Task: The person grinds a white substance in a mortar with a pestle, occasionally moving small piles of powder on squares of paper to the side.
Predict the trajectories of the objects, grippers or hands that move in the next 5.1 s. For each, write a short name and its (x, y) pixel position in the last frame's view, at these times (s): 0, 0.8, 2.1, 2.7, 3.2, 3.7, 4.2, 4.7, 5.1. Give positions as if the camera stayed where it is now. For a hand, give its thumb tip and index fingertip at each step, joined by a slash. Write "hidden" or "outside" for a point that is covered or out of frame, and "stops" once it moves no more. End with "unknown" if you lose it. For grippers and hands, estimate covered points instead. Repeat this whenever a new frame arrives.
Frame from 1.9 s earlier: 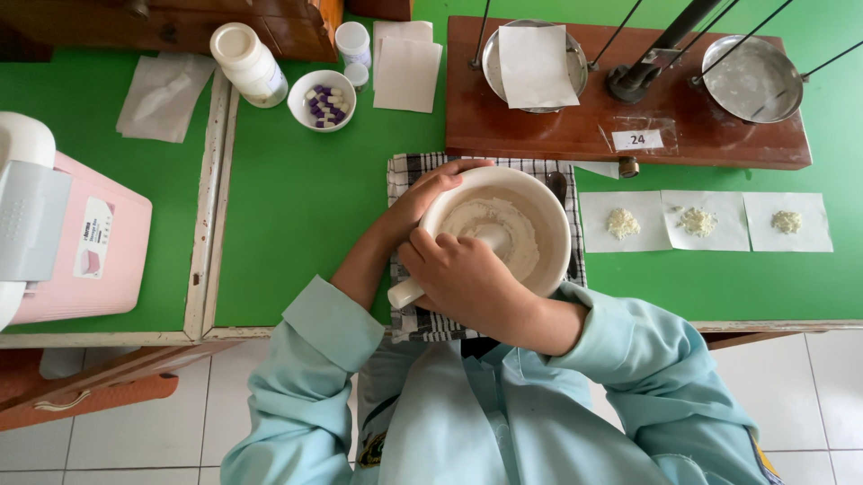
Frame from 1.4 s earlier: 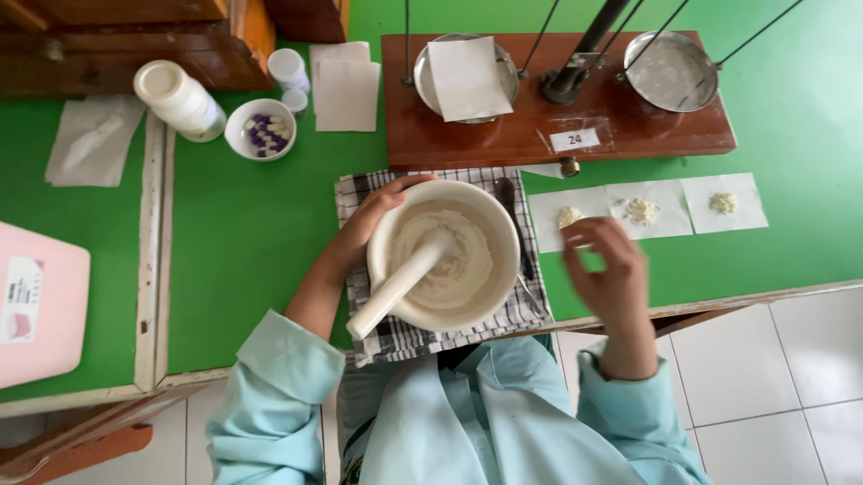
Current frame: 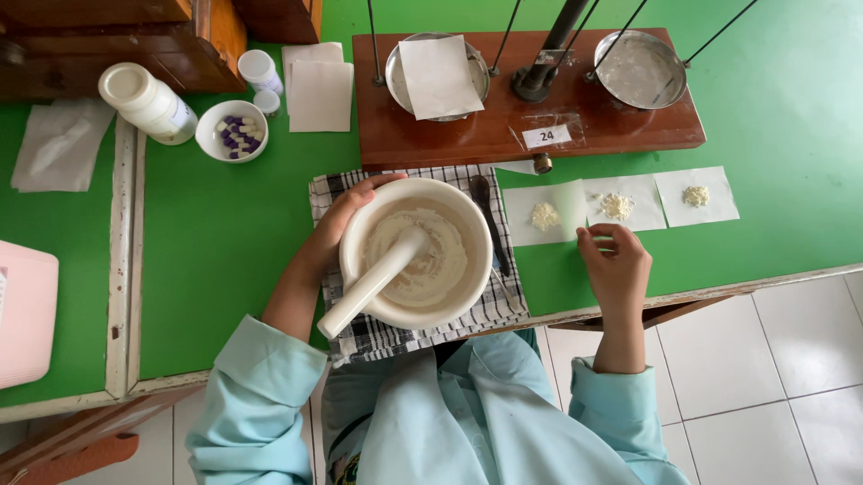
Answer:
white weighing paper square: (545, 213) (547, 216) (534, 214) (485, 236) (465, 252) (473, 224) (474, 170) (412, 197) (414, 212)
left hand: (372, 193)/(403, 173) (376, 193)/(407, 175) (376, 197)/(407, 179) (380, 194)/(410, 175) (379, 194)/(407, 175) (381, 200)/(408, 180) (370, 194)/(391, 172) (369, 187)/(369, 180) (372, 192)/(374, 182)
right hand: (581, 233)/(588, 233) (579, 235)/(589, 192) (586, 216)/(574, 211) (530, 231)/(523, 216) (497, 266)/(480, 242) (521, 237)/(503, 210) (515, 189)/(513, 185) (461, 200)/(460, 190) (461, 185)/(459, 172)

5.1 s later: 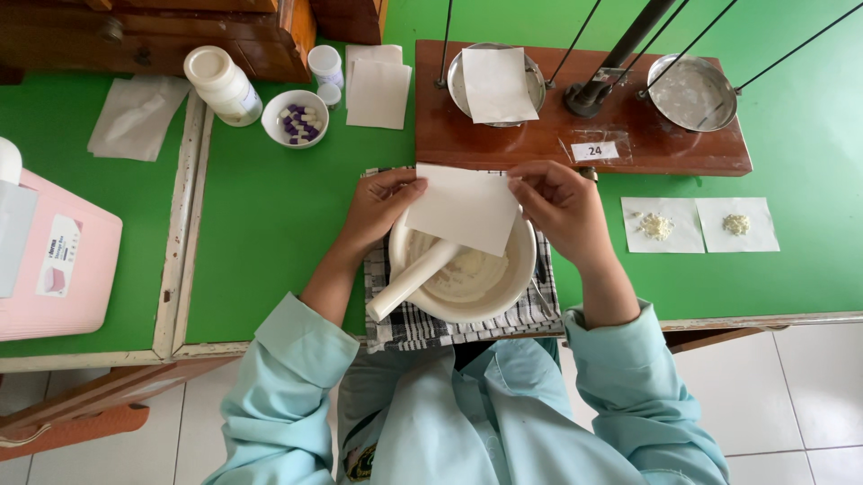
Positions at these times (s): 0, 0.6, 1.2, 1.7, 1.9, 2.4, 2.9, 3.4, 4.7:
white ceramic pestle: (419, 272) (419, 272) (419, 272) (419, 272) (419, 272) (419, 272) (499, 247) (499, 204) (487, 242)
white weighing paper square: (462, 207) (440, 159) (318, 211) stops
left hand: (422, 186)/(424, 176) (422, 179)/(420, 186) (296, 214)/(292, 208) (294, 218)/(279, 195) (295, 219)/(282, 193) (289, 213)/(282, 189) (387, 149)/(396, 123) (412, 173)/(446, 160) (428, 179)/(460, 169)
right hand: (513, 184)/(511, 172) (495, 189)/(495, 174) (624, 202)/(621, 184) (588, 213)/(586, 198) (513, 246)/(505, 224) (387, 301)/(378, 291) (479, 256)/(504, 242) (497, 184)/(497, 194) (473, 230)/(479, 240)

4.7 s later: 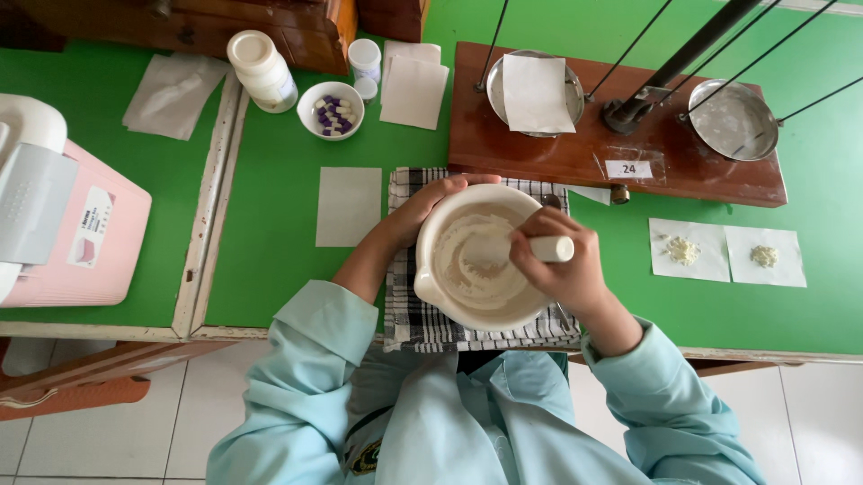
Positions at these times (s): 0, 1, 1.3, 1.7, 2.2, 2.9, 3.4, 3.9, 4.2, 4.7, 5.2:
white ceramic pestle: (520, 251) (523, 226) (510, 278) (486, 248) (502, 237) (481, 228) (491, 223) (497, 232) (518, 222) (519, 212) (489, 247)
right hand: (511, 237)/(515, 248) (505, 211)/(517, 215) (487, 275)/(502, 277) (466, 240)/(480, 239) (484, 224)/(492, 234) (461, 202)/(472, 214) (471, 205)/(484, 213) (480, 208)/(493, 225) (499, 199)/(512, 210) (503, 183)/(523, 203) (470, 238)/(482, 239)

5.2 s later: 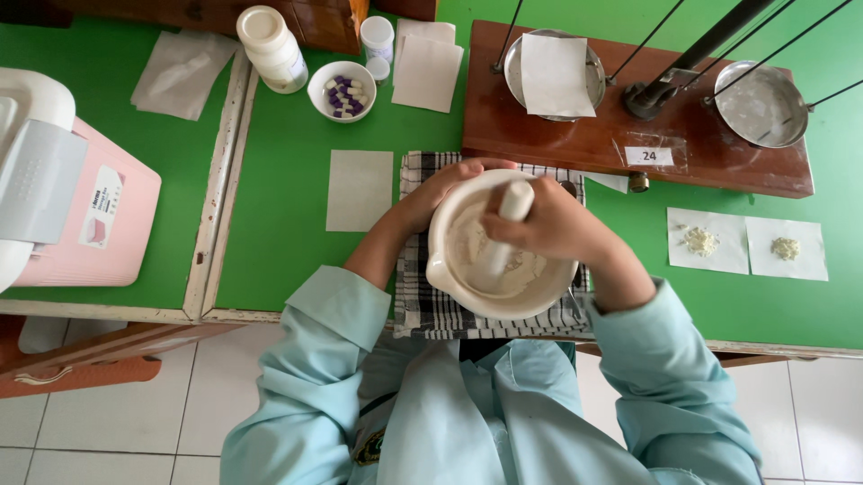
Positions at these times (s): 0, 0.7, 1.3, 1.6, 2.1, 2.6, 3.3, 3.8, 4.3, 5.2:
white ceramic pestle: (502, 234) (547, 228) (507, 238) (554, 238) (559, 246) (556, 247) (546, 268) (517, 208) (513, 243) (515, 224)
right hand: (485, 224)/(496, 225) (530, 230)/(543, 221) (492, 238)/(495, 237) (538, 240)/(547, 236) (544, 257)/(550, 249) (542, 254)/(546, 247) (535, 269)/(534, 274) (510, 191)/(509, 197) (505, 241)/(525, 233) (497, 215)/(500, 221)

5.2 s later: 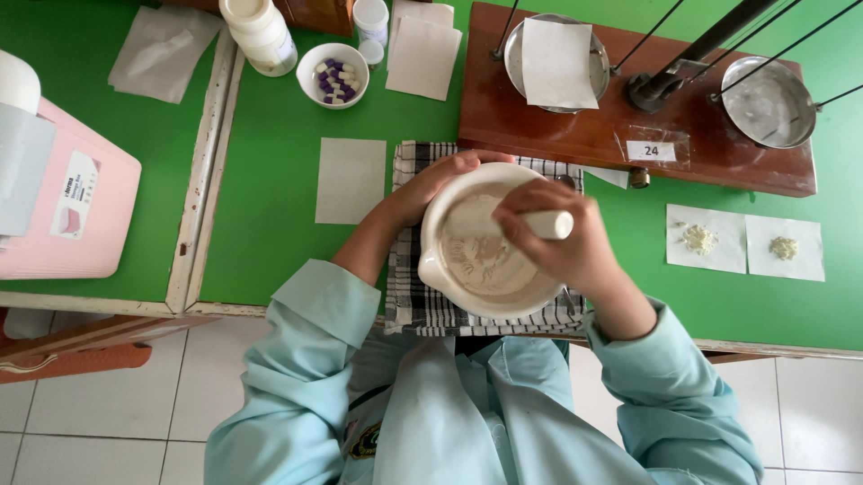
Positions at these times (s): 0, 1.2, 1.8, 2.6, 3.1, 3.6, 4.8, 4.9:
white ceramic pestle: (514, 224) (563, 246) (555, 240) (509, 216) (545, 221) (544, 242) (499, 255) (513, 255)
right hand: (495, 214)/(498, 220) (547, 252)/(555, 246) (540, 257)/(543, 249) (500, 217)/(495, 211) (531, 245)/(527, 235) (530, 256)/(521, 255) (469, 259)/(481, 264) (497, 263)/(504, 265)

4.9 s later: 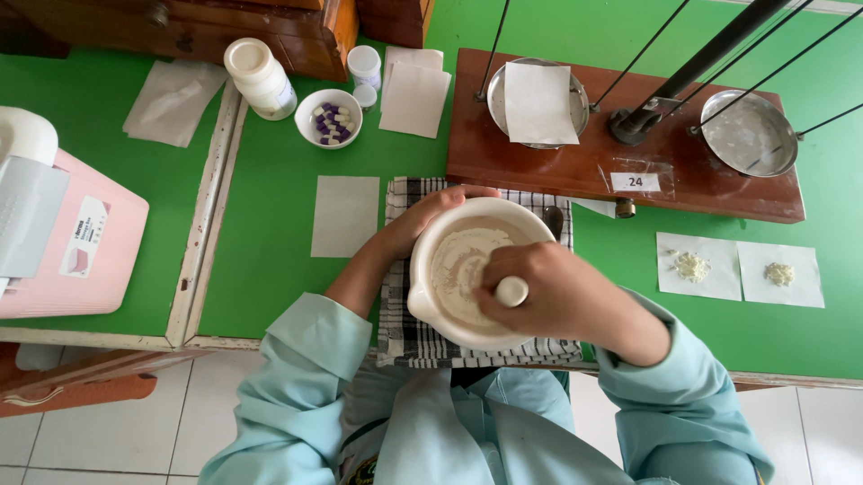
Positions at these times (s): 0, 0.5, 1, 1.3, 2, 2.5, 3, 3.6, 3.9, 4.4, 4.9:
white ceramic pestle: (495, 290) (486, 296) (482, 278) (527, 258) (511, 249) (514, 293) (480, 292) (491, 254) (537, 287) (525, 300) (516, 309)
right hand: (478, 297)/(486, 300) (467, 312)/(471, 305) (467, 284)/(473, 279) (507, 268)/(512, 262) (492, 259)/(492, 245) (493, 298)/(499, 293) (461, 303)/(466, 292) (470, 248)/(474, 248) (520, 278)/(527, 285) (502, 297)/(511, 303) (494, 315)/(500, 314)

